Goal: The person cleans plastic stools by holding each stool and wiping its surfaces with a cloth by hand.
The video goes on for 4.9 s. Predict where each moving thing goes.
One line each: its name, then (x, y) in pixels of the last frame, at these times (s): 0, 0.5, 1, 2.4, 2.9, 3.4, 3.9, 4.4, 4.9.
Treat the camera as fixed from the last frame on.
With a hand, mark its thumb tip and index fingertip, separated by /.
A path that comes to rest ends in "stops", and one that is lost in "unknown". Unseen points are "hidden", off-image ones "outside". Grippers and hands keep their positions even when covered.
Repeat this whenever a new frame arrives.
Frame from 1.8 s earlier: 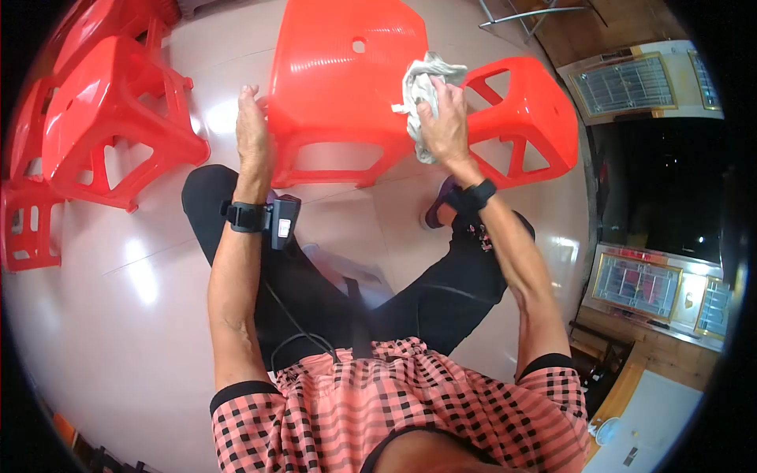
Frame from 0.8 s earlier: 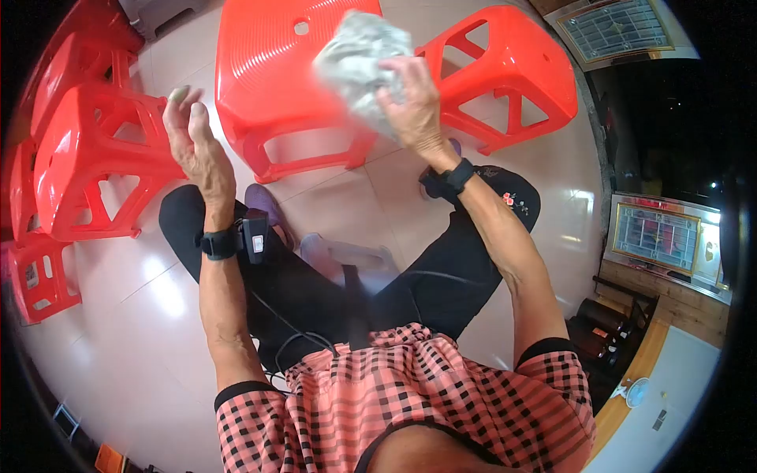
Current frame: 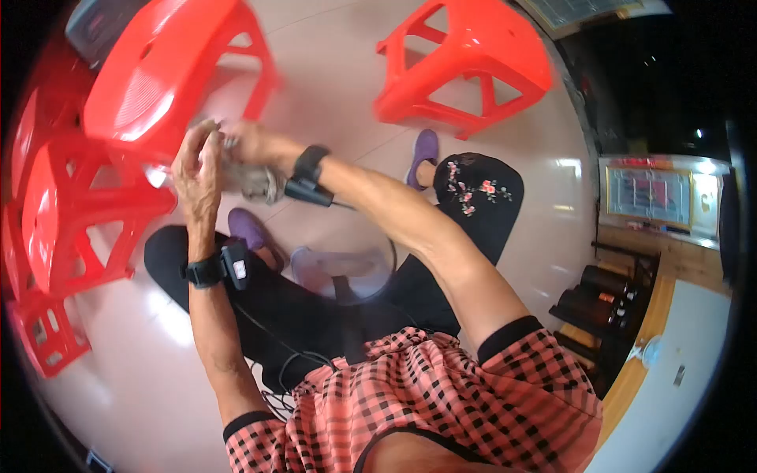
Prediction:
red plastic stool: (177, 80) (175, 85) (157, 98) stops
red plastic stool: (467, 65) (479, 58) (449, 58) (351, 125) (332, 137) (339, 128) (341, 118) (351, 125) (333, 143)
white cleaning cloth: (251, 177) (444, 95) (389, 92) (490, 82) (387, 107) (238, 154) (360, 17) (450, 110) (411, 176)
left hand: (215, 136)/(214, 126) (230, 139)/(227, 134) (246, 133)/(240, 129) (233, 117)/(231, 107) (222, 113)/(235, 121) (189, 131)/(221, 121) (251, 123)/(237, 110) (237, 119)/(233, 109) (233, 120)/(232, 110)
right hand: (224, 154)/(221, 143) (449, 73)/(443, 72) (394, 63)/(390, 71) (489, 62)/(481, 55) (384, 160)/(381, 126) (253, 157)/(225, 155) (358, 5)/(355, 3) (452, 94)/(438, 96) (390, 175)/(380, 174)

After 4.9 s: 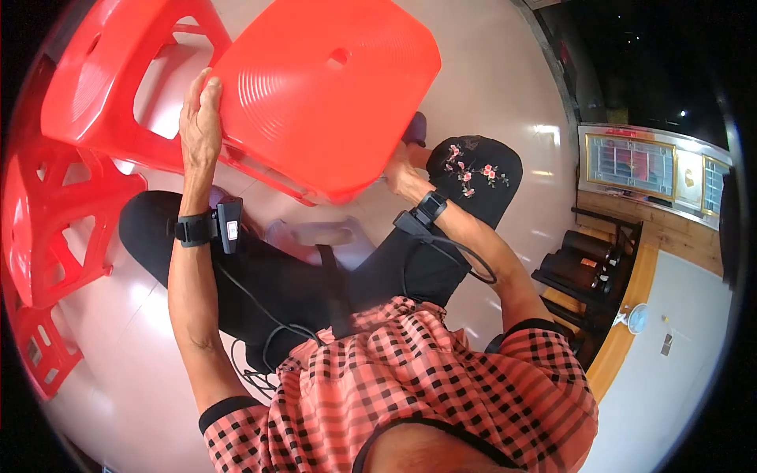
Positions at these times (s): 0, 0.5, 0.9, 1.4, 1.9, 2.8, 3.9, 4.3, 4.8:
red plastic stool: (322, 95) (321, 100) (323, 94) (292, 100) (297, 97) (301, 80) (347, 75) (351, 79) (327, 81)
white cleaning cloth: (397, 134) (354, 213) (328, 231) (311, 132) (343, 196) (217, 133) (256, 54) (320, 97) (379, 155)
left hand: (211, 80)/(209, 72) (212, 82)/(208, 73) (213, 81)/(208, 72) (326, 203)/(318, 131) (332, 246)/(349, 232) (192, 99)/(189, 89) (267, 117)/(298, 83) (322, 163)/(351, 136) (371, 211)/(397, 188)
right hand: (376, 134)/(364, 133) (359, 187)/(345, 196) (358, 195)/(336, 202) (346, 124)/(323, 109) (375, 90)/(366, 76) (355, 76)/(348, 72) (361, 77)/(354, 75) (383, 101)/(374, 100) (408, 119)/(404, 112)

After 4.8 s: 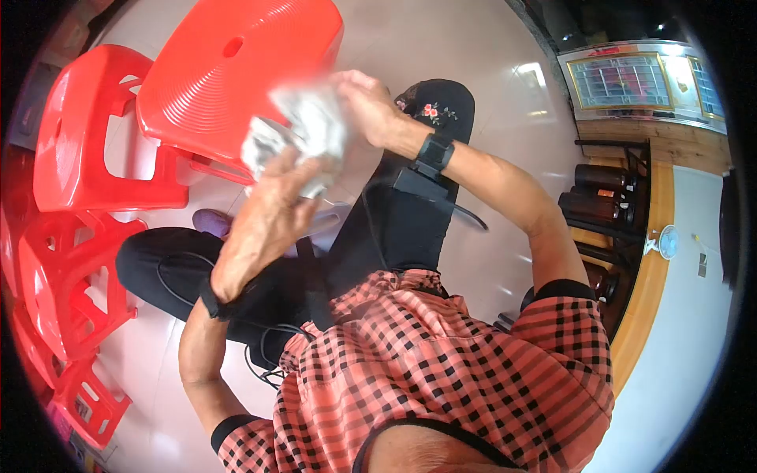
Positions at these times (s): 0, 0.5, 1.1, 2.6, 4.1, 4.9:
red plastic stool: (240, 83) (237, 83) (237, 54) (214, 68) (226, 67) (261, 52)
white cleaning cloth: (296, 136) (330, 178) (221, 80) outside outside (337, 46)
left hand: (307, 197)/(325, 163) (320, 196)/(338, 170) (178, 57)/(174, 46) (232, 78)/(203, 50) (219, 106)/(201, 69) (232, 115)/(216, 72)
right hand: (336, 88)/(330, 83) (338, 19)/(326, 13) (203, 105)/(207, 27) outside (331, 14)/outside (329, 46)/(327, 49)

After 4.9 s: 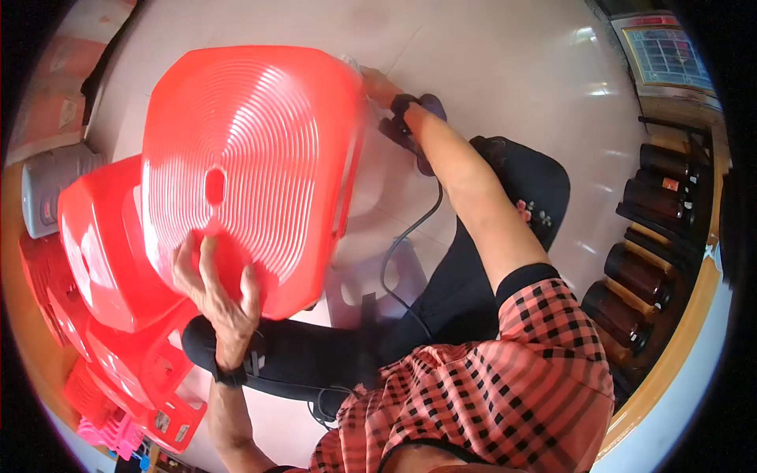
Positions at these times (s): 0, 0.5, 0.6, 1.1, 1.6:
red plastic stool: (248, 180) (253, 175) (249, 181) (238, 228) (235, 232)
white cleaning cloth: (357, 73) (383, 120) (381, 125) (353, 191) (342, 250)
left hand: (246, 267)/(210, 236) (245, 272)/(215, 243) (242, 269)/(214, 241) (230, 256)/(205, 239) (224, 248)/(198, 234)
right hand: (346, 77)/(347, 77) (373, 105)/(382, 107) (375, 100)/(382, 102) (335, 180)/(341, 155) (327, 243)/(333, 245)

